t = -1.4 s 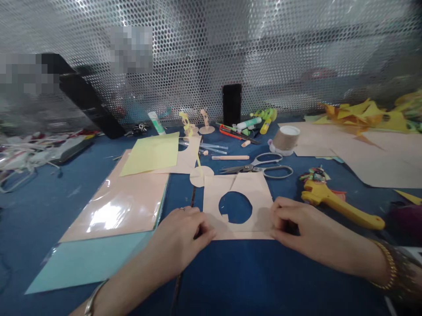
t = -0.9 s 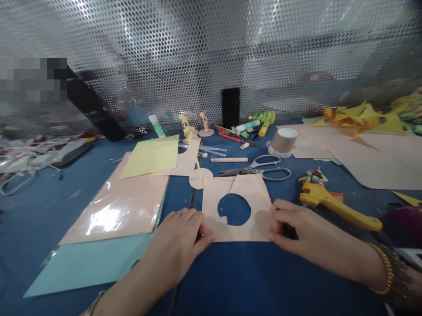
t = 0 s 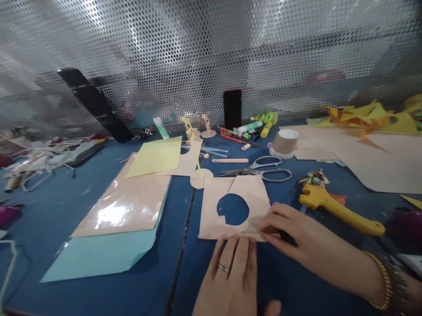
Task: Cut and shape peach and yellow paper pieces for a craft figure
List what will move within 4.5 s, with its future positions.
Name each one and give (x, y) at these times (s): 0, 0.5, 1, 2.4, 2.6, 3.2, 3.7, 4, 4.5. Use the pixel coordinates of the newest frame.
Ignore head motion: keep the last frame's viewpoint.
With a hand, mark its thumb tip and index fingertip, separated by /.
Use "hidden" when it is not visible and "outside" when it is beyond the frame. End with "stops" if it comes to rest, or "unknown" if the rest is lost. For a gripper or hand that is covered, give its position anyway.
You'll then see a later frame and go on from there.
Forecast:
peach paper sheet with round hole: (235, 208) (234, 209) (236, 208) (235, 210) (235, 210) (235, 208) (273, 230) (277, 221) (251, 205)
left hand: (273, 296)/(257, 244) (266, 296)/(253, 244) (255, 287)/(252, 245) (178, 258)/(182, 248) (138, 245)/(142, 263) (183, 227)/(173, 186) (278, 213)/(268, 191) (254, 188)/(237, 188) (195, 156)/(208, 140)
right hand: (266, 233)/(263, 240) (269, 231)/(263, 239) (296, 268)/(257, 251) (312, 274)/(286, 255) (305, 244)/(313, 255) (261, 235)/(263, 239) (292, 189)/(284, 196) (303, 168)/(295, 161) (308, 153)/(292, 148)

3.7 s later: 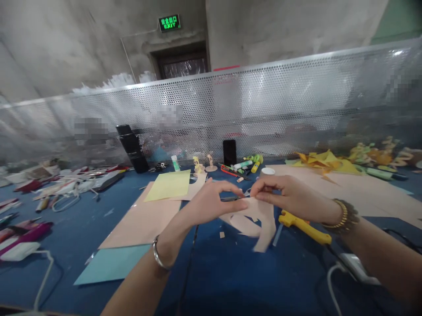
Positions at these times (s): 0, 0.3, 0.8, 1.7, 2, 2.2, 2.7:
peach paper sheet with round hole: (249, 219) (252, 216) (240, 212) (232, 208) (221, 190) (216, 186) (203, 190)
left hand: (247, 205)/(246, 198) (238, 196)/(231, 197) (210, 180)/(216, 173) (208, 180)/(209, 170) (242, 237)/(242, 247) (241, 226)/(249, 223) (219, 205)/(217, 207)
right hand: (253, 194)/(252, 199) (257, 185)/(256, 184) (264, 180)/(259, 178) (247, 188)/(242, 180) (239, 180)/(243, 182) (235, 185)/(242, 191) (253, 196)/(248, 193)

